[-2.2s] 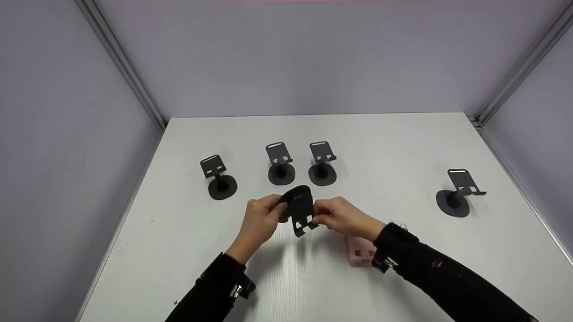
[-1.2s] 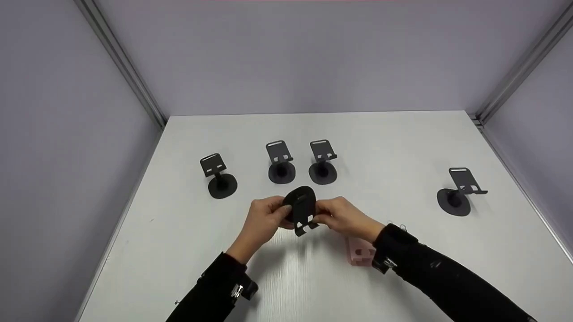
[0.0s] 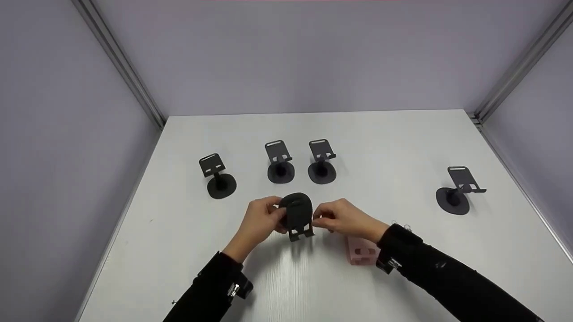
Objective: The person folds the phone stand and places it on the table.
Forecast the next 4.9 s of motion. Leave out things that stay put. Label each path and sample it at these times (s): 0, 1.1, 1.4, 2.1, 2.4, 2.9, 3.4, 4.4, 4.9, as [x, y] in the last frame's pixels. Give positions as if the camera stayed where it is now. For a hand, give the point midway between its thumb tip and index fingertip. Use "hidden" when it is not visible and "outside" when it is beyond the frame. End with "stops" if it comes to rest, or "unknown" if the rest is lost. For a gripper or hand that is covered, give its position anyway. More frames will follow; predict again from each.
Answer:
black folding phone stand: [297, 216] [298, 242] [296, 243] [291, 243] stops
black folding phone stand: [217, 175] [217, 175] [217, 175] [217, 175] [217, 175] [217, 175] [217, 175] [219, 183] [227, 185]
left hand: [287, 209] [288, 233] [283, 231] [273, 233] [270, 228] [232, 195] [206, 180] [207, 178] [213, 180]
right hand: [312, 225] [357, 192] [368, 194] [374, 195] stops

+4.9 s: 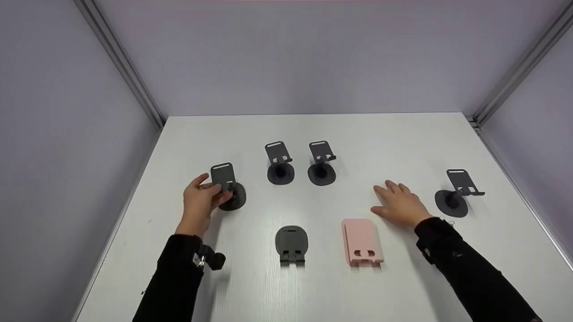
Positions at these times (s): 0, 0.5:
black folding phone stand: [227, 186] [241, 180]
left hand: [213, 180] [237, 182]

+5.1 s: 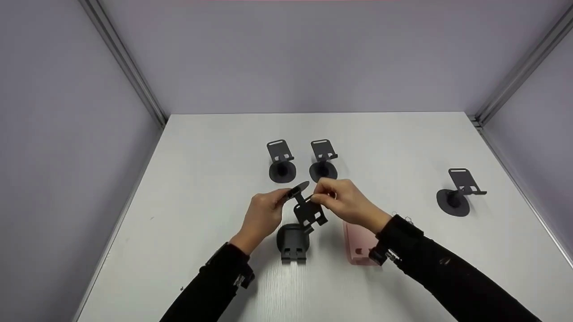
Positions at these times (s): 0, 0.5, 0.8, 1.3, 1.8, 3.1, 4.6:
right hand: [312, 201] [312, 199] [312, 199] [313, 200] [310, 197] [314, 211] [316, 213]

